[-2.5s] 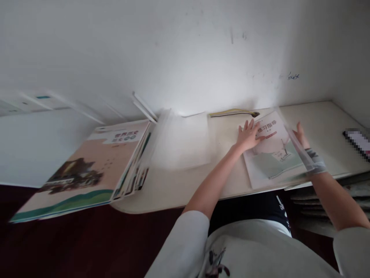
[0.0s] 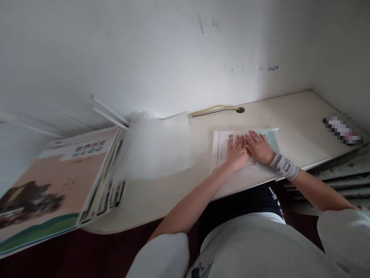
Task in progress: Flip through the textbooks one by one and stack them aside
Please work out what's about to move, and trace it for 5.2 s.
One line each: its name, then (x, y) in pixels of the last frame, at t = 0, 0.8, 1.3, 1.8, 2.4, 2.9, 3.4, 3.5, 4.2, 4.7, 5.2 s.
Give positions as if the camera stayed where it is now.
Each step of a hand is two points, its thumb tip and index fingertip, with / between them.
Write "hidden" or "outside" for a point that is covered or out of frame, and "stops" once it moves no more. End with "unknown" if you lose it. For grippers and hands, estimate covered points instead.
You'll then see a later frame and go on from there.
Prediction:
left hand: (248, 149)/(246, 139) (249, 149)/(246, 138) (248, 144)/(245, 134) (220, 137)/(211, 132) (215, 131)/(215, 132) (213, 129)/(212, 130) (212, 127)/(213, 124) (214, 129)/(215, 128) (217, 134)/(214, 135) (238, 137)/(236, 129) (224, 140)/(218, 132)

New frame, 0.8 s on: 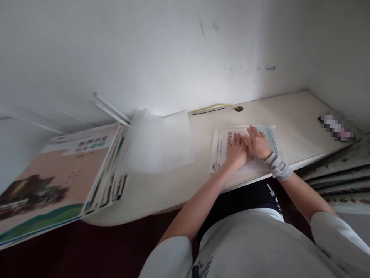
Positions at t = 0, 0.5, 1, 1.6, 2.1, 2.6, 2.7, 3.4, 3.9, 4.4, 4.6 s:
white and green calligraphy textbook in clear cover: (243, 150) (243, 150) (243, 150) (247, 148) (248, 146) (247, 146) (246, 146) (246, 149) (244, 148) (244, 148) (248, 144)
left hand: (247, 145)/(244, 135) (246, 141)/(243, 131) (219, 134)/(211, 129) (214, 128)/(214, 129) (212, 126)/(211, 127) (211, 124)/(212, 121) (214, 126)/(214, 125) (216, 131)/(213, 132) (236, 134)/(235, 127) (223, 137)/(217, 130) (226, 133)/(220, 127)

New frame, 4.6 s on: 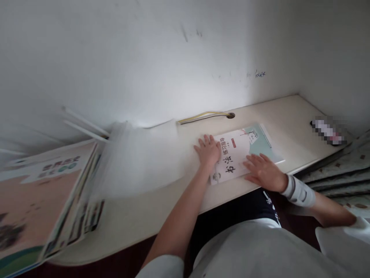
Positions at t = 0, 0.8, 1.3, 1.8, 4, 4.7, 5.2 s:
white and green calligraphy textbook in clear cover: (242, 154) (277, 110) (274, 112) stops
pink world history textbook: (39, 205) (39, 205) (39, 205) (39, 205) outside (188, 152) (193, 163)
clear plastic book cover: (145, 158) (145, 158) (144, 160) (203, 117) (230, 156) stops
left hand: (218, 141)/(211, 135) (206, 152)/(205, 144) (177, 168)/(178, 165) (206, 171)/(220, 157) outside (164, 161)/(168, 158) (168, 167)/(174, 164)
right hand: (246, 171)/(243, 159) (258, 127)/(259, 121) (255, 130)/(251, 125) (224, 170)/(234, 148) (255, 172)/(251, 161) stops

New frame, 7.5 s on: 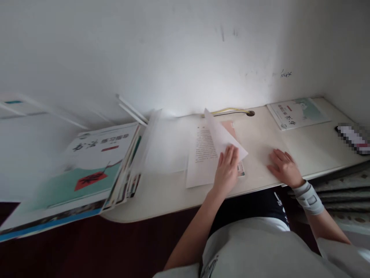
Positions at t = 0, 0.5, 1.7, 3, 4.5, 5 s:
pink world history textbook: (215, 151) (228, 150) (230, 152) (232, 154) stops
left hand: (236, 165)/(238, 148) (262, 165)/(266, 161) (268, 165)/(270, 158) (272, 172)/(272, 165) (262, 168)/(268, 162) (267, 167)/(271, 161)
right hand: (270, 165)/(270, 156) (275, 160)/(273, 153) (279, 159)/(275, 150) (279, 158)/(276, 152) (275, 161)/(276, 152) (275, 160)/(276, 153)

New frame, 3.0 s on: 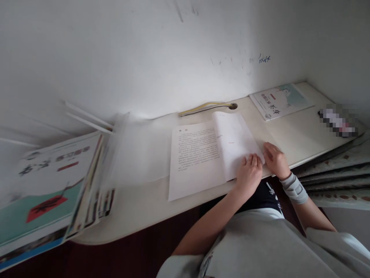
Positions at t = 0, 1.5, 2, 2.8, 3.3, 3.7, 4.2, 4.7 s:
pink world history textbook: (216, 153) (218, 151) (218, 152) (219, 151) (221, 150) stops
left hand: (258, 166)/(259, 159) (248, 164)/(254, 156) (252, 162)/(257, 155) (247, 163)/(252, 153) (251, 162)/(256, 153) (237, 172)/(236, 153) (186, 172)/(176, 160) (186, 172)/(174, 161)
right hand: (265, 152)/(261, 145) (261, 154)/(262, 145) (261, 154)/(262, 146) (262, 154)/(262, 146) (261, 153)/(262, 146) (257, 162)/(259, 148) (254, 162)/(247, 158) (254, 162)/(250, 160)

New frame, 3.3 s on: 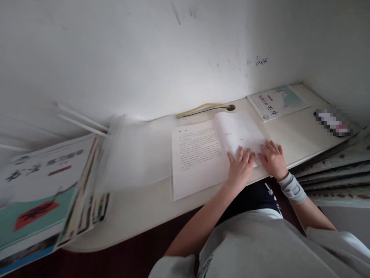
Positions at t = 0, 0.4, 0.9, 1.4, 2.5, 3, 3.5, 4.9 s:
left hand: (250, 162)/(255, 153) (236, 173)/(235, 154) (184, 173)/(174, 162) (184, 174)/(172, 163) (183, 174)/(169, 165) (183, 174)/(169, 164) (185, 174)/(173, 164) (185, 176)/(177, 163)
right hand: (260, 154)/(260, 146) (256, 162)/(258, 149) (253, 162)/(246, 158) (253, 163)/(249, 161) (251, 160)/(248, 153) (253, 160)/(249, 153) (243, 170)/(238, 162) (236, 164)/(233, 157)

